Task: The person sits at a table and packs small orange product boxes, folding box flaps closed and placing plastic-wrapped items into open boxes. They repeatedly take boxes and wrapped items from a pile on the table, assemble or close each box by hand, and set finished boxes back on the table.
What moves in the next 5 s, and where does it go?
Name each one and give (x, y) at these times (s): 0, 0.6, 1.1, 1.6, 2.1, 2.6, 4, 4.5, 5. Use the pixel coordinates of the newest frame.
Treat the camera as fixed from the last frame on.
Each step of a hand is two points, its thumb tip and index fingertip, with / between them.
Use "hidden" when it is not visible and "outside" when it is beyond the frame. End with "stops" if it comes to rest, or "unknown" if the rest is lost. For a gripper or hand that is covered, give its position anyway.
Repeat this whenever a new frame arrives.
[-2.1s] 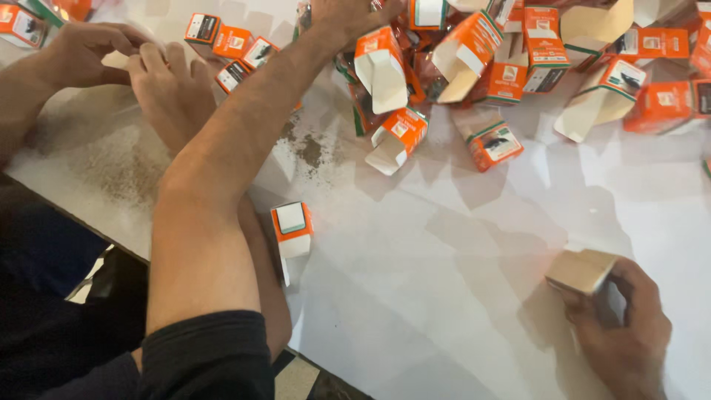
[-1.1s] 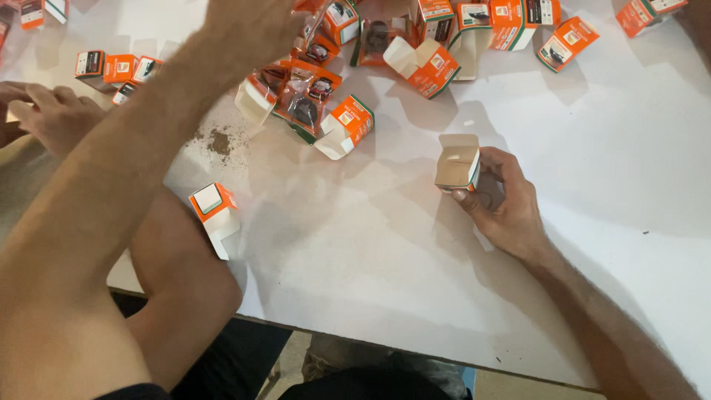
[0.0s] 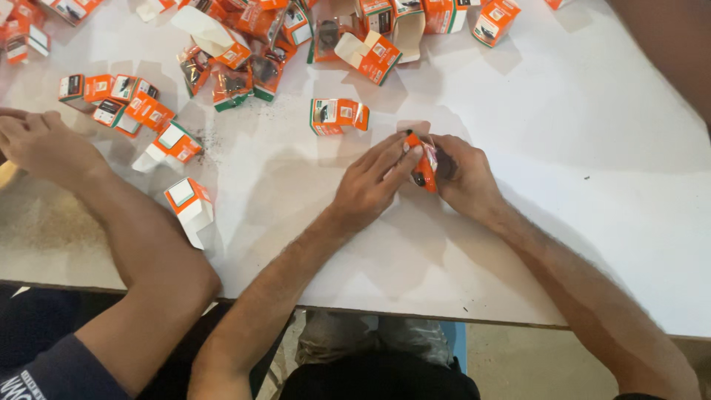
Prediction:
small orange product box: (418, 153) (407, 156) (403, 157) (401, 164) (405, 156) (556, 12) stops
small orange product box: (375, 58) (375, 58) (375, 58) (375, 58) (375, 58) (434, 125) (408, 151) (391, 147) (377, 142)
orange plastic-wrapped item: (421, 162) (415, 157) (405, 162) hidden hidden hidden hidden hidden hidden
orange plastic-wrapped item: (267, 70) (267, 70) (267, 70) (267, 70) (267, 70) (267, 70) (405, 142) (391, 139) (372, 138)
left hand: (415, 172)/(421, 145) (405, 154)/(399, 137) (394, 149)/(400, 147) (406, 180)/(408, 157) (407, 186)/(407, 165) (391, 142)/(415, 106) (405, 150)/(397, 135) (394, 136)/(394, 124) (368, 128)/(379, 130)
right hand: (422, 173)/(425, 139) (415, 183)/(425, 143) (416, 181)/(412, 150) (415, 179)/(433, 149) (419, 178)/(421, 160) (424, 149)/(438, 112) (403, 179)/(404, 145) (394, 171)/(410, 120) (388, 164)/(382, 142)

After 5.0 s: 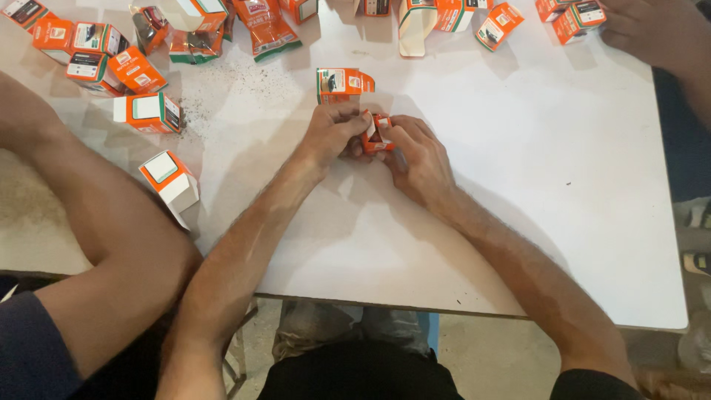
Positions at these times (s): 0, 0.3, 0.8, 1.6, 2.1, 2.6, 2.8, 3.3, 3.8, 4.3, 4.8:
small orange product box: (377, 133) (382, 133) (387, 135) (461, 71) (496, 26) stops
small orange product box: (344, 84) (344, 84) (344, 84) (344, 84) (423, 103) (414, 129) (406, 127) (405, 128) (400, 131) (386, 135) (387, 137)
orange plastic-wrapped item: (267, 27) (267, 27) (267, 27) (267, 27) (267, 27) (341, 104) (336, 87) (401, 128) (395, 130) (384, 138) hidden
left hand: (366, 118)/(377, 122) (372, 128)/(382, 113) (378, 144)/(376, 134) (361, 106)/(333, 59) (319, 74)/(307, 6) (344, 125)/(336, 96) (350, 103)/(343, 83) (398, 155)/(394, 150) (395, 143)/(400, 131) (382, 128)/(388, 113) (379, 130)/(380, 126)
right hand: (384, 157)/(382, 134) (377, 157)/(396, 129) (377, 157)/(400, 120) (402, 125)/(429, 82) (399, 133)/(428, 98) (385, 138)/(419, 109) (386, 141)/(416, 111) (387, 157)/(402, 117) (390, 160)/(405, 120) (382, 163)/(401, 121) (384, 163)/(391, 135)

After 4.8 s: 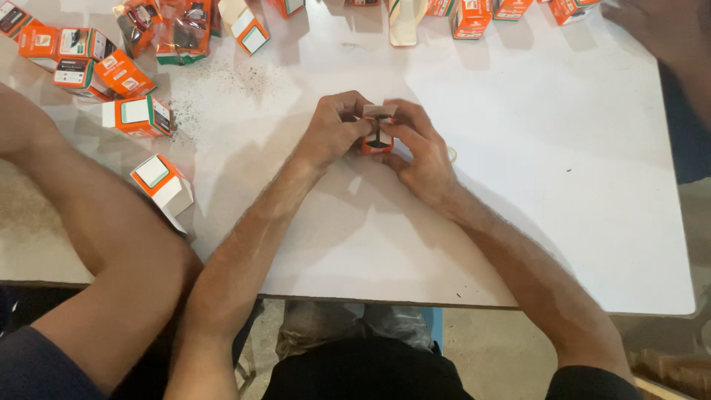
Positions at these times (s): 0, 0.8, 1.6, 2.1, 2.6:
small orange product box: (378, 131) (380, 135) (453, 19) stops
small orange product box: (246, 26) (246, 26) (253, 14) (372, 106) (376, 115)
orange plastic-wrapped item: (183, 39) (183, 39) (183, 39) (181, 9) (334, 67)
left hand: (372, 124)/(373, 119) (376, 144)/(376, 136) (271, 39)/(244, 1) (218, 26)/outside (341, 95)/(330, 82)
right hand: (378, 157)/(384, 128) (380, 157)/(382, 132) (386, 126)/(412, 66) (382, 133)/(391, 86) (385, 139)/(387, 94)

